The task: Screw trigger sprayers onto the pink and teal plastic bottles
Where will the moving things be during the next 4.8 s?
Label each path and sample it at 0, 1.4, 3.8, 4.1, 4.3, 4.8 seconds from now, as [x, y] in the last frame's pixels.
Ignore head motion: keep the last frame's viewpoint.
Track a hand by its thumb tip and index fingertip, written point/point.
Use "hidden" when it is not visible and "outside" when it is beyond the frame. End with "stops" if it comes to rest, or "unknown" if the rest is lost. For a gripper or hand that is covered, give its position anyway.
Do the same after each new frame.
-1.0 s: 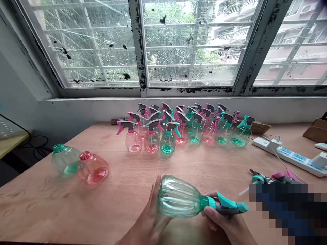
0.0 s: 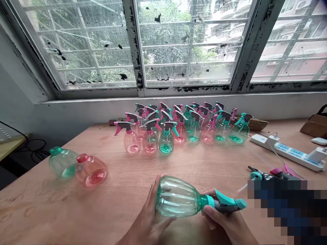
teal bottle with trigger sprayer: [188, 199] [187, 200] [191, 200] [192, 199] [193, 195] [190, 199]
right hand: [205, 205]/[203, 201] [203, 206]/[201, 201] [208, 201]/[206, 198] [210, 201]/[208, 197] [210, 202]/[209, 198] [207, 201]/[204, 198]

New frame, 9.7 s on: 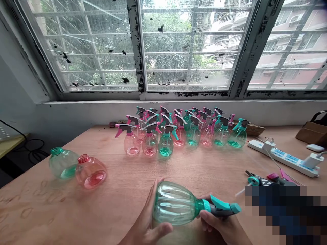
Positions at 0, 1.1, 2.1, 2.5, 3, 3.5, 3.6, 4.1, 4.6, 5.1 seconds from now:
right hand: [201, 209]/[198, 206] [200, 207]/[198, 203] [198, 212]/[199, 207] [199, 209]/[199, 208] [201, 208]/[198, 205] [201, 206]/[198, 201] [200, 206]/[198, 200] [201, 208]/[199, 203] [203, 204]/[200, 201] [204, 203]/[201, 200]

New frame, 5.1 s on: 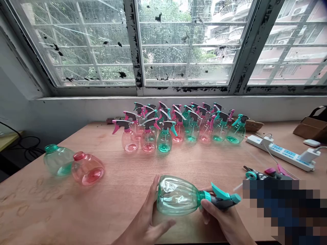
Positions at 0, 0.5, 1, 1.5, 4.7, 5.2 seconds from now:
teal bottle with trigger sprayer: [188, 197] [188, 197] [188, 198] [187, 197] [181, 218] [185, 218]
left hand: [169, 216]/[155, 177] [170, 212]/[156, 173] [171, 214]/[158, 175] [169, 210]/[158, 175] [163, 242]/[158, 183] outside/[163, 200]
right hand: [202, 199]/[199, 196] [202, 196]/[199, 195] [202, 199]/[198, 196] [201, 199]/[198, 197] outside/[195, 216] [208, 224]/[200, 214]

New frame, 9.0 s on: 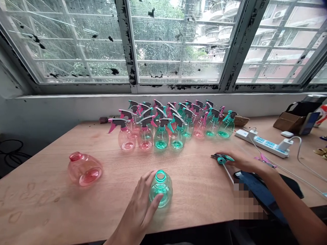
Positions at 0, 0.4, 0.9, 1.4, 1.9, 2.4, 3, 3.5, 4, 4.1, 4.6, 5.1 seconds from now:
teal plastic bottle: [161, 189] [166, 189] [172, 187] [168, 181] [162, 179] [164, 180] [172, 181] [173, 183] [172, 185] [173, 187] [173, 190] [173, 191]
teal and grey trigger sprayer: [223, 159] [203, 171] [208, 176] [221, 171] [223, 184] [205, 195] stops
left hand: [158, 193]/[159, 172] [165, 196]/[154, 170] [170, 198]/[163, 172] [165, 193]/[157, 171] [162, 189]/[149, 169] [163, 190]/[147, 168] [160, 189]/[156, 179] [165, 194]/[153, 170] [167, 198]/[151, 170] [168, 200]/[155, 172] [171, 208]/[156, 173] [172, 207]/[156, 173]
right hand: [227, 160]/[217, 155] [199, 175]/[198, 168] [202, 176]/[204, 166] [213, 171]/[220, 161] [209, 183]/[220, 178] [194, 200]/[195, 184] [194, 194]/[192, 190] [194, 196]/[194, 193] [194, 194]/[193, 192] [194, 194]/[193, 193] [195, 196]/[193, 192] [196, 197]/[193, 193]

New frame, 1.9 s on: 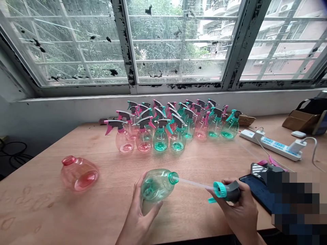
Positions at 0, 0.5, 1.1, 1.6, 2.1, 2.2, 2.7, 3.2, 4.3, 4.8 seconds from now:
teal plastic bottle: [158, 186] [161, 187] [169, 188] [170, 191] [169, 193] [170, 195] [169, 199] stops
teal and grey trigger sprayer: [227, 191] [207, 204] stops
left hand: [159, 196]/[146, 173] [160, 197]/[143, 172] [157, 196]/[153, 185] [161, 203]/[151, 175] [163, 207]/[149, 175] [164, 210]/[152, 176] [168, 219]/[153, 178] [169, 218]/[153, 178] [165, 212]/[151, 177] [170, 222]/[152, 176]
right hand: [211, 190]/[224, 185] [194, 209]/[196, 191] [194, 203]/[192, 197] [194, 205]/[194, 201] [193, 203]/[193, 200] [194, 204]/[193, 201] [195, 206]/[193, 200] [196, 207]/[193, 201] [196, 204]/[194, 199] [195, 204]/[194, 198]

